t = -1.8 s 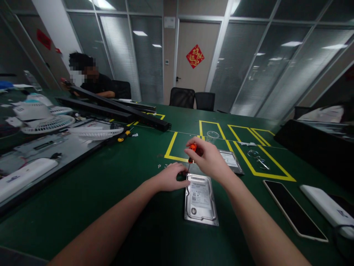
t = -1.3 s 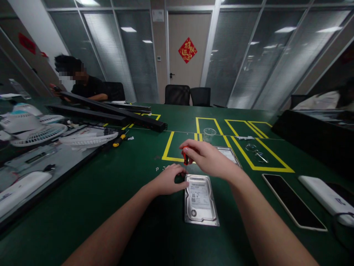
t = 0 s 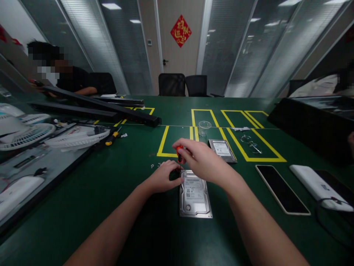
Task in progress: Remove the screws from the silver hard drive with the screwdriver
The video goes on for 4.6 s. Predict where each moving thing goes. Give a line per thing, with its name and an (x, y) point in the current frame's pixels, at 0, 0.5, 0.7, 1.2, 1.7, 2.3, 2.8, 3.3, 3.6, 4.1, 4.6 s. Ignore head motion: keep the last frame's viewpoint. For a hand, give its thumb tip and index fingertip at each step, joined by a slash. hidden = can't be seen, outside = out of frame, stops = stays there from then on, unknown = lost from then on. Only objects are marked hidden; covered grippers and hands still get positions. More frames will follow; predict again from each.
orange and black screwdriver: (180, 157) (183, 157) (183, 159) (184, 165) (182, 175) (182, 181) (185, 181) (184, 179) (184, 181) stops
left hand: (183, 180)/(182, 173) (184, 180)/(183, 172) (184, 180)/(182, 173) (185, 186)/(184, 176) (187, 196)/(183, 183) (188, 200)/(184, 184) stops
right hand: (178, 149)/(172, 151) (184, 148)/(180, 143) (186, 154)/(182, 144) (186, 159)/(181, 148) (185, 166)/(178, 154) (185, 169)/(178, 159) (183, 170)/(183, 159) (187, 166)/(184, 158) (183, 170)/(182, 159) (186, 168)/(183, 159) (184, 170)/(180, 161)

